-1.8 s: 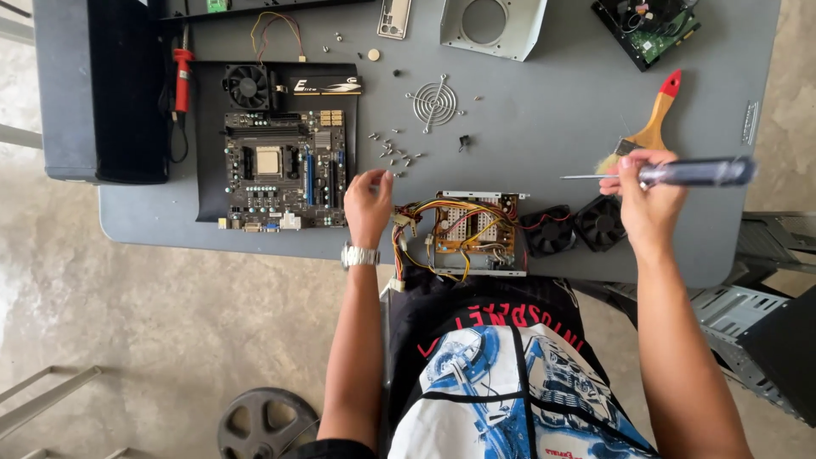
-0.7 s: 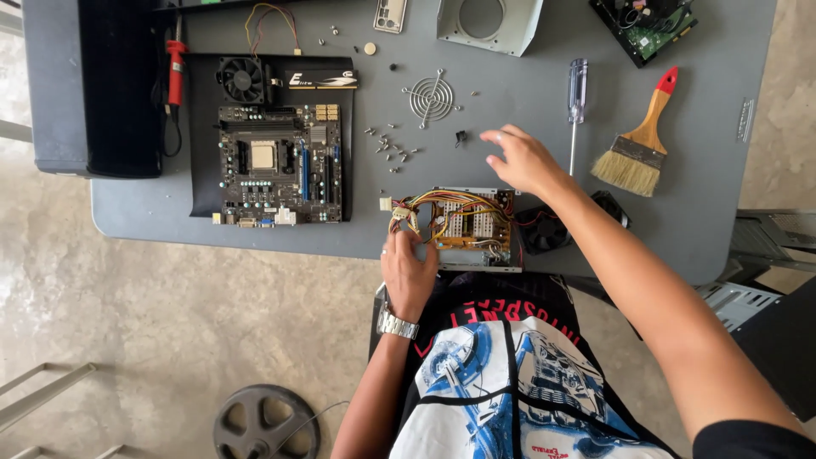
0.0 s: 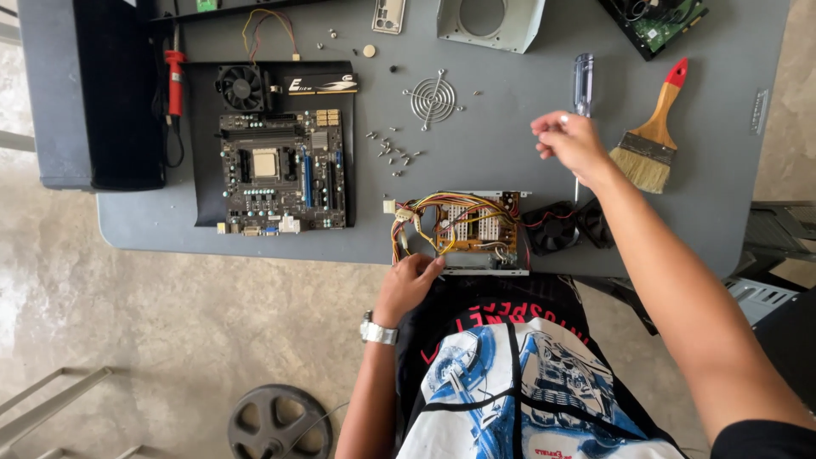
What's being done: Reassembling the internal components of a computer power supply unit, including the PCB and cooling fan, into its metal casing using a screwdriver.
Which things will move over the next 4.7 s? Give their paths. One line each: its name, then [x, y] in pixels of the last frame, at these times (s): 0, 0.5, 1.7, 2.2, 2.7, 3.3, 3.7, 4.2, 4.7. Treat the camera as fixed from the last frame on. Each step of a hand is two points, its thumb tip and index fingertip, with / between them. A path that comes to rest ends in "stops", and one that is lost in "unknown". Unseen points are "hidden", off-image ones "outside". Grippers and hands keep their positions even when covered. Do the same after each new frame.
left hand: [447, 261]/[437, 267] [493, 233]/[462, 177] [455, 245]/[447, 229] [386, 243]/[386, 230] [422, 248]/[420, 247] [466, 226]/[448, 208] [501, 267]/[482, 240] [487, 283]/[483, 280] [459, 267]/[461, 269]
right hand: [542, 136]/[536, 126] [601, 212]/[585, 205] [470, 233]/[472, 215] [481, 214]/[486, 204] [474, 218]/[475, 206] [533, 170]/[531, 178] [581, 151]/[570, 177] [579, 136]/[570, 158] [625, 210]/[627, 198]

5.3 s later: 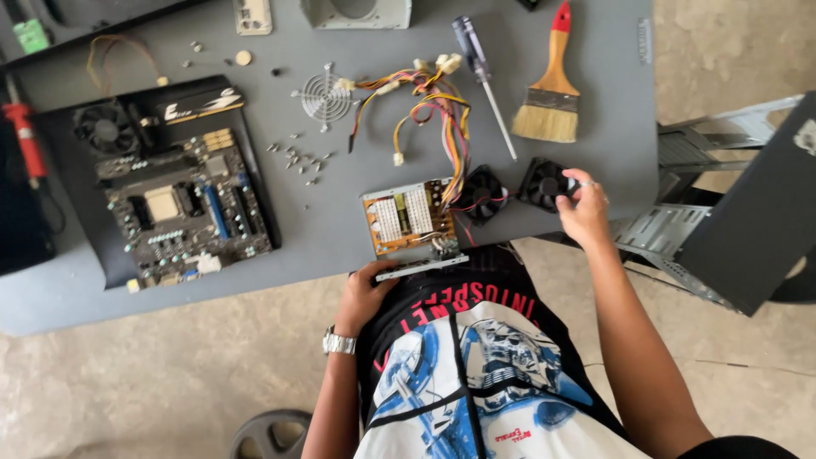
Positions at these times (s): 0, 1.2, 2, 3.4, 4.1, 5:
open power supply unit with colored cables: [412, 227] [393, 233] [393, 233] [411, 235] stops
left hand: [396, 279]/[397, 261] [393, 265]/[374, 237] [399, 252]/[387, 242] [404, 184]/[403, 180] [434, 189]/[439, 175] [427, 198]/[431, 189]
right hand: [561, 198]/[567, 173] [390, 239]/[383, 225] [450, 149]/[484, 106] [442, 113]/[453, 145] [447, 130]/[450, 157] [416, 154]/[436, 154]

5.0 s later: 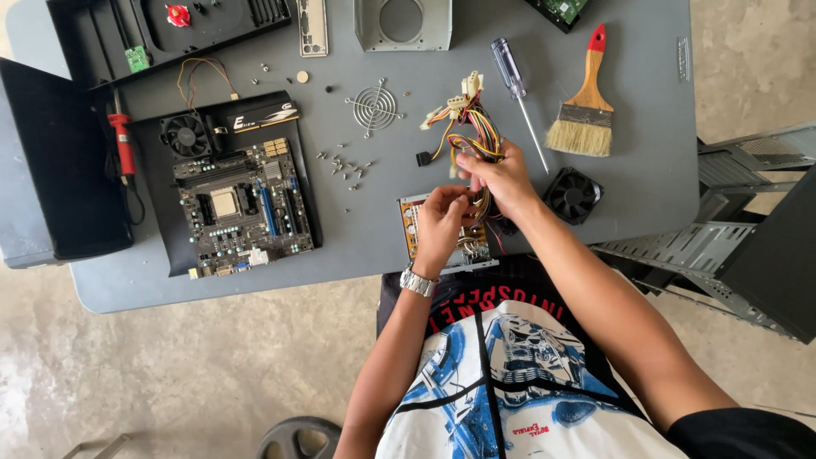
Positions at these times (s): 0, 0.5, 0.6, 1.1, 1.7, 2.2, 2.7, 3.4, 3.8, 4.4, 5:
black cooling fan with red wire: [505, 221] [505, 221] [505, 221] [505, 221] [505, 221] [505, 221] [505, 221] [505, 221] [505, 221] [505, 221] [533, 196]
round wire fan grille: [375, 107] [375, 107] [375, 107] [375, 107] [363, 107] [335, 114] [326, 118] stops
left hand: [462, 197]/[466, 190] [488, 215]/[458, 183] [492, 218]/[461, 187] [490, 198]/[471, 174] [475, 182]/[461, 185] [473, 166]/[456, 178] [471, 164]/[454, 177] [480, 163]/[466, 169] [446, 155]/[460, 142] [422, 196]/[421, 180] [458, 266]/[437, 223]
right hand: [453, 155]/[471, 157] [469, 134]/[480, 169] [463, 136]/[477, 173] [442, 137]/[433, 162] [427, 163]/[447, 158] [458, 200]/[472, 176] [469, 188]/[464, 172] [471, 193]/[479, 175] [483, 190]/[478, 176] [555, 233]/[556, 196] [533, 230]/[530, 201]

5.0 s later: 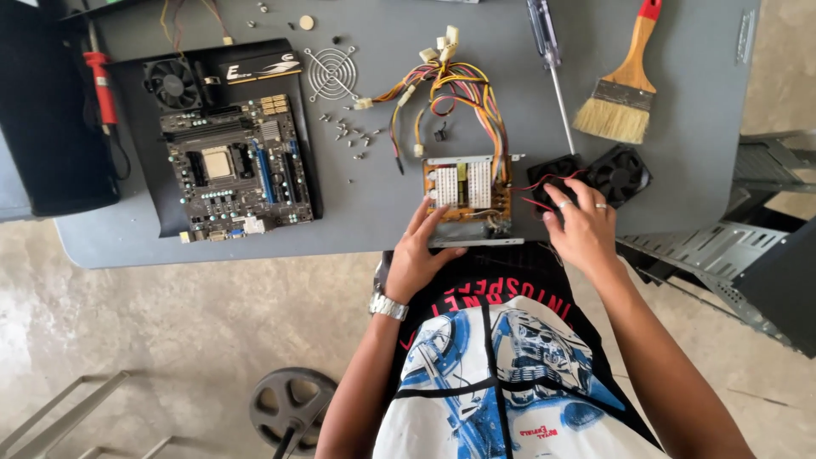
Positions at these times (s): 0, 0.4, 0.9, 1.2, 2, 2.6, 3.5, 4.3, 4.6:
screwdriver with translucent purple handle: [553, 71] [553, 71] [558, 65] [571, 59] stops
open power supply unit with colored cables: [468, 200] [477, 190] stops
black cooling fan with red wire: [556, 185] [556, 186] [556, 186] [556, 186] [556, 186] [556, 186] [556, 186] [636, 234] [592, 254]
black square cooling fan: [618, 176] [618, 176] [618, 176] [618, 176] [634, 167] [634, 185] [465, 196] [591, 138] [604, 180]
left hand: [466, 254]/[448, 205] [465, 241]/[455, 198] [353, 213]/[348, 198] [361, 199]/[356, 187] [459, 245]/[457, 219] [453, 241]/[452, 231] [447, 207]/[436, 185] [576, 153]/[585, 126] [598, 185]/[604, 165]
right hand: [549, 218]/[549, 187] [557, 152]/[568, 135] [557, 90]/[563, 82] [564, 88]/[578, 75] [573, 202]/[592, 191] [621, 179]/[658, 167] [535, 169]/[526, 136] [656, 254]/[662, 221] [605, 272]/[608, 239]

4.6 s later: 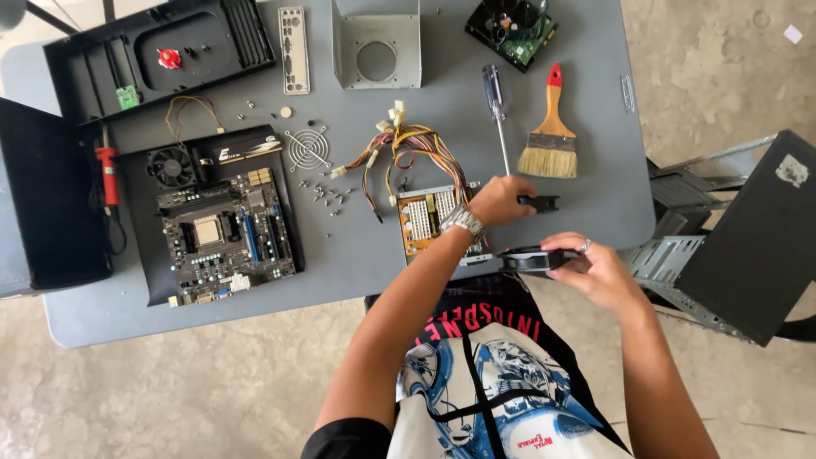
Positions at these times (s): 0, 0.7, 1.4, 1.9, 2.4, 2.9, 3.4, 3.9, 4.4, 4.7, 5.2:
screwdriver with translucent purple handle: [498, 120] [498, 120] [498, 120] [498, 120] [498, 120] [498, 120] [500, 120] [527, 83] [506, 156] [525, 169] [534, 175]
open power supply unit with colored cables: [440, 227] [440, 227] [440, 227] [435, 226] [439, 234] [433, 223] [427, 215] [410, 207] [401, 199] stops
black cooling fan with red wire: [534, 260] [425, 245] [417, 254] [419, 257] [415, 244] [406, 226] [397, 215] [381, 205] stops
black square cooling fan: [537, 203] [505, 199] stops
small silver screw: hidden hidden hidden hidden hidden hidden hidden hidden hidden [327, 197] [388, 229]
left hand: [535, 209]/[537, 193] [419, 254]/[418, 239] [409, 250]/[415, 244] [425, 269]/[419, 247] [424, 237]/[408, 251] [426, 216]/[411, 224] [422, 212]/[413, 217] [421, 212]/[403, 204] [323, 209]/[321, 205] [328, 199]/[323, 197] [382, 219]/[381, 216]
right hand: [549, 275]/[545, 246] [435, 256]/[425, 229] [437, 256]/[436, 246] [454, 287]/[436, 248] [441, 231]/[437, 217] [438, 213]/[436, 201] [491, 147]/[507, 137] [505, 105]/[510, 99] [460, 178]/[469, 164] [472, 192]/[487, 174] [484, 198]/[495, 182]

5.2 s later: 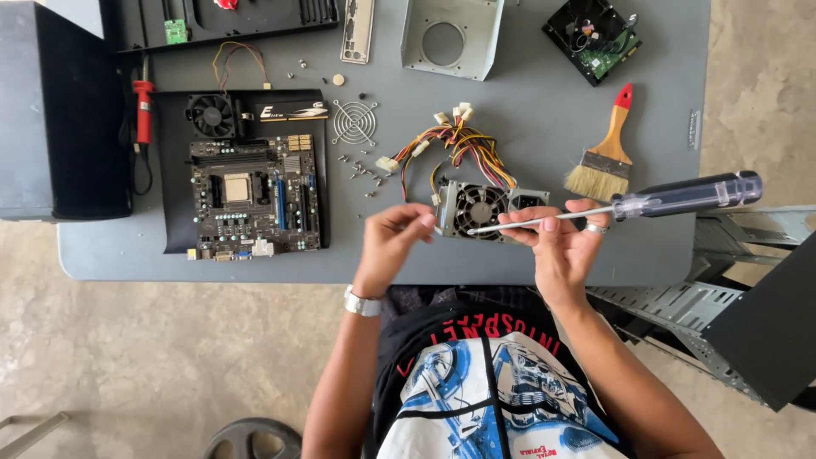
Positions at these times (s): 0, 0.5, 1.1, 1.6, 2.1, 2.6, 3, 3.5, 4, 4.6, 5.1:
screwdriver with translucent purple handle: [615, 208] [612, 217] [620, 216] [695, 228] [688, 226] [658, 208] [626, 199] [567, 206] [573, 184] [562, 191] [554, 201]
open power supply unit with colored cables: [491, 210] [491, 210] [491, 210] [506, 214] [506, 218] [501, 222] [499, 223] [495, 223] stops
black cooling fan with red wire: [479, 210] [479, 210] [479, 210] [492, 212] [494, 218] [489, 221] [487, 222] [482, 223] stops
small silver screw: [437, 229] [463, 238] [484, 247] [532, 221] [533, 218] [519, 202] [515, 200] [510, 201] stops
left hand: [434, 218]/[432, 214] [462, 245]/[462, 233] [483, 253]/[483, 240] [489, 202]/[455, 172] [494, 217]/[466, 202] [494, 223]/[464, 200] stops
right hand: [555, 221]/[570, 206] [549, 228]/[565, 213] [568, 228]/[580, 215] [627, 221]/[645, 217] [621, 219]/[640, 215] [592, 204]/[610, 194] [567, 200]/[584, 189] [519, 200]/[535, 195] [535, 188]/[539, 183] [533, 193]/[531, 184] [509, 195]/[521, 199]

